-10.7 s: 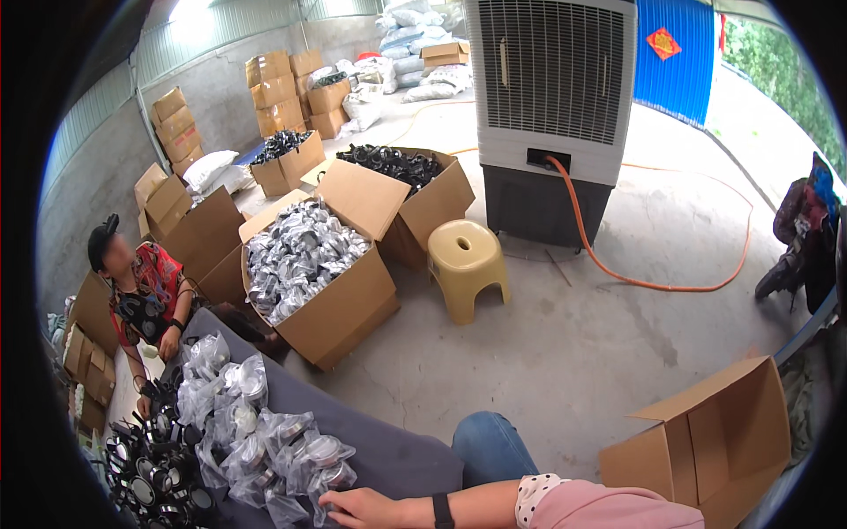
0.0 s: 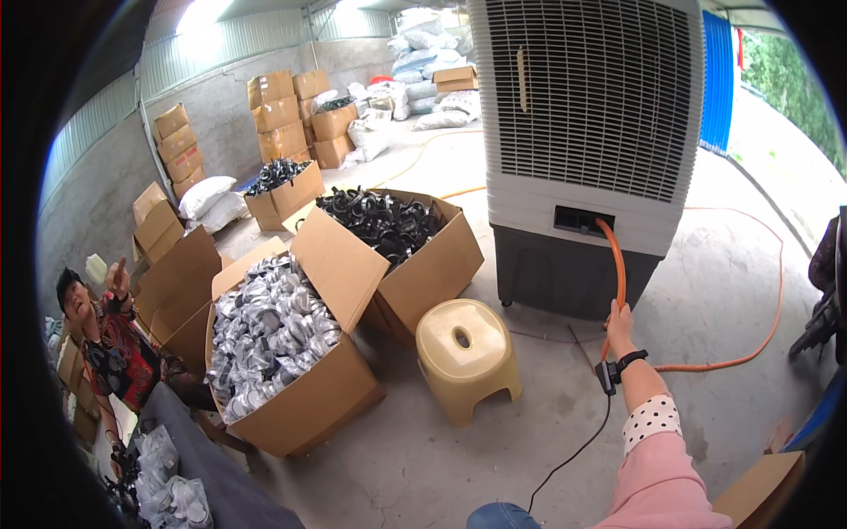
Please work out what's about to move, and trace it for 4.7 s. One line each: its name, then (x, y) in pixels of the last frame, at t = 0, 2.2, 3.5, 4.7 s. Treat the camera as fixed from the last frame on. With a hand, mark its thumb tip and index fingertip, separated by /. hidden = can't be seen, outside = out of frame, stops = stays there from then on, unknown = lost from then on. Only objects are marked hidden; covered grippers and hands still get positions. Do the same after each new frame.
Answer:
orange hose: (609, 344) (630, 380) stops
right hand: (615, 299)/(613, 308) (446, 506)/(435, 498) outside unknown

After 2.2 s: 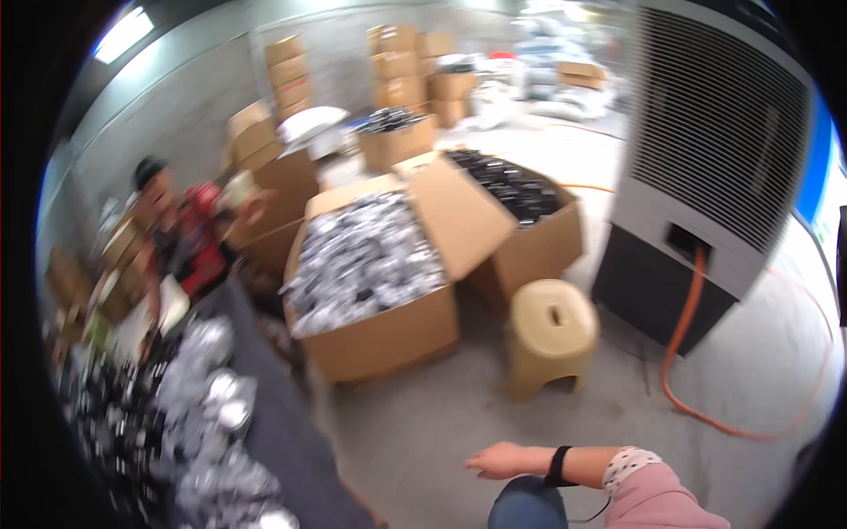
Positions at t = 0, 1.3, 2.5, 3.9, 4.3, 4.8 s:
black and steel lid with handle: hidden (148, 482) (165, 499) hidden hidden hidden
right hand: (485, 471)/(477, 460) outside (184, 495)/(183, 491) outside outside outside

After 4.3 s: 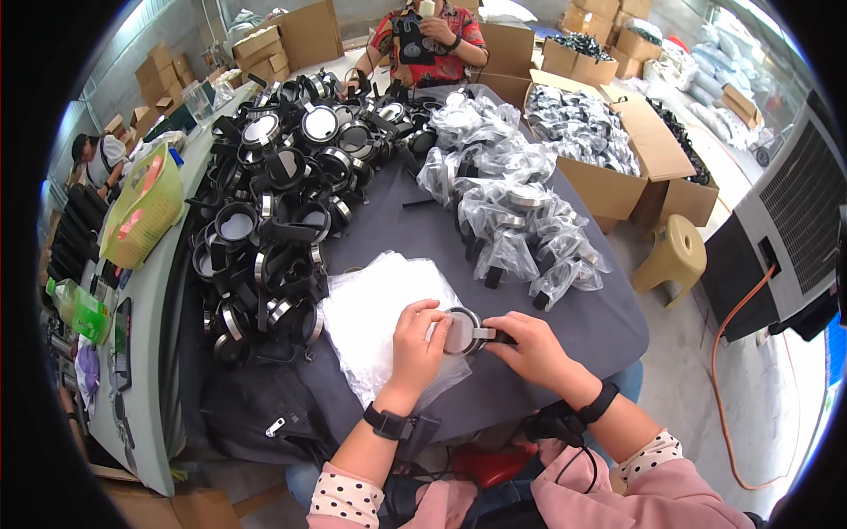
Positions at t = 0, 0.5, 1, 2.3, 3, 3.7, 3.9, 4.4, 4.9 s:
black and steel lid with handle: (461, 332) (463, 320) (452, 312) (454, 309) (605, 303) (566, 272) (557, 259) (535, 242) hidden
clear plastic bag: (430, 344) (447, 330) (432, 306) (439, 301) (604, 297) (567, 267) (558, 254) (536, 237) hidden
left hand: (448, 319)/(444, 317) (457, 328)/(455, 315) (442, 324)/(416, 285) (429, 318)/(413, 290) (433, 325)/(428, 299) (439, 331)/(434, 310) (441, 331)/(436, 310) (440, 330)/(436, 316) (449, 337)/(444, 331)
right hand: (491, 347)/(488, 325) (459, 323)/(457, 306) (467, 311)/(470, 310) (473, 329)/(476, 295) (572, 328)/(591, 329) (559, 295)/(580, 255) (546, 291)/(567, 227) (530, 265)/(545, 208) (415, 167)/(423, 152)

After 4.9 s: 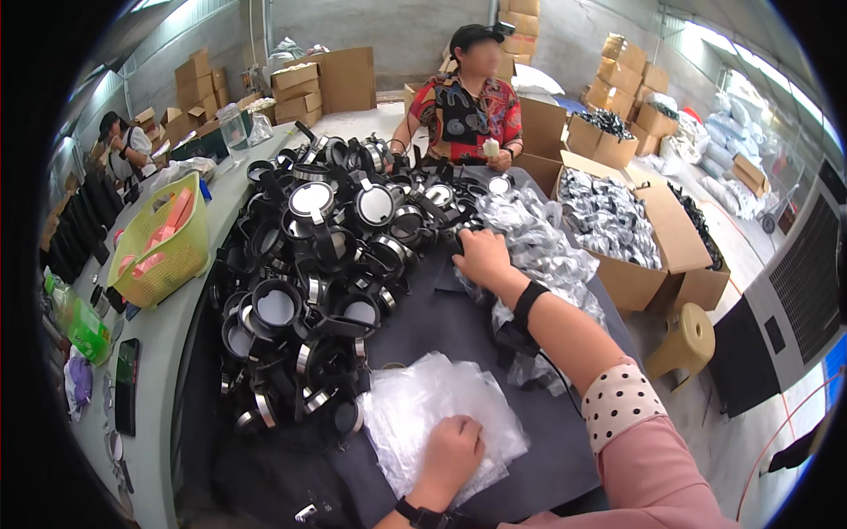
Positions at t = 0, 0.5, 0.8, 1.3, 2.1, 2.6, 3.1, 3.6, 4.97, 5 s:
black and steel lid with handle: hidden (458, 215) (462, 217) (466, 225) (485, 371) (550, 376) (555, 394) (538, 393) (546, 391) (550, 386)
clear plastic bag: hidden hidden hidden hidden (455, 410) (455, 410) (460, 420) (465, 422) stops
lid with handle in clear bag: hidden hidden hidden (482, 273) (531, 348) (536, 361) stops
left hand: (481, 437)/(477, 431) (489, 439)/(479, 425) (493, 434)/(483, 419) (492, 433)/(482, 420) (473, 442)/(467, 418) (487, 417)/(475, 406) (483, 416)/(478, 416) stops
right hand: (456, 261)/(465, 245) (456, 244)/(458, 227) (459, 236)/(467, 221) (500, 249)/(500, 227) (511, 379)/(521, 368) (570, 398)/(574, 404) (559, 421)/(573, 427) (554, 423)/(566, 404) (566, 417)/(573, 396) (570, 416)/(577, 395)

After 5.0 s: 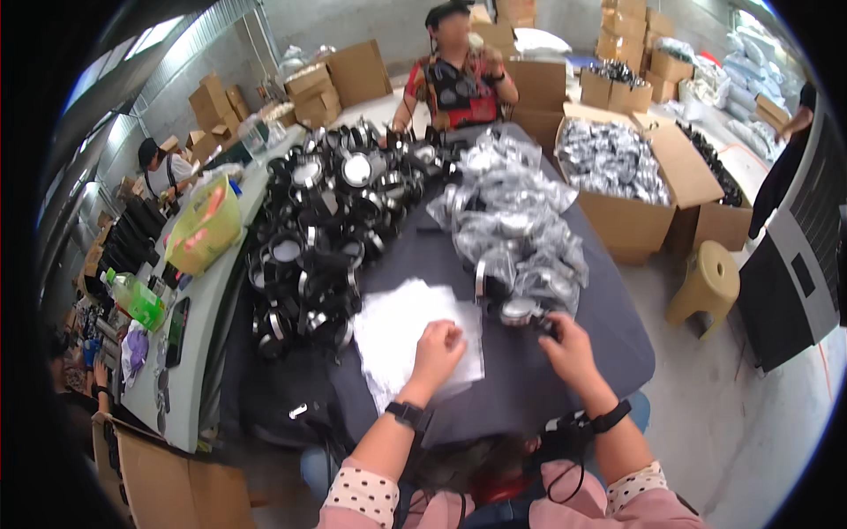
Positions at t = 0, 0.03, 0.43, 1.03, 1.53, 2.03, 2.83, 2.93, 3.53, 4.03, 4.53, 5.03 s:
black and steel lid with handle: (520, 312) (523, 307) (511, 314) (486, 334) (472, 326) (473, 327) (469, 322) (476, 330) (582, 319) (577, 330) stops
clear plastic bag: (447, 344) (450, 341) (448, 344) (452, 348) (462, 338) (462, 335) (465, 330) (471, 334) (588, 319) (579, 328) stops
lid with handle in clear bag: (492, 276) (492, 276) (492, 276) (492, 276) (492, 276) (492, 276) (492, 276) (492, 276) (493, 278) (494, 280) (503, 290) (496, 303)
left hand: (462, 343)/(459, 338) (463, 339)/(458, 335) (458, 339)/(455, 338) (444, 326)/(443, 327) (463, 341)/(464, 339) (457, 347)/(451, 323) (448, 325)/(440, 305) (453, 301)/(449, 282) (474, 273)/(474, 267) (477, 292)/(471, 284) (486, 292)/(483, 294) (497, 332)/(493, 331)
right hand: (543, 340)/(549, 318) (547, 338)/(553, 317) (535, 341)/(544, 324) (507, 354)/(511, 335) (474, 345)/(478, 313) (495, 324)/(496, 321) (487, 356)/(494, 319) (496, 360)/(502, 331) (562, 334)/(575, 332) (525, 315)/(537, 303) (525, 277)/(527, 276) (508, 337)/(513, 313)

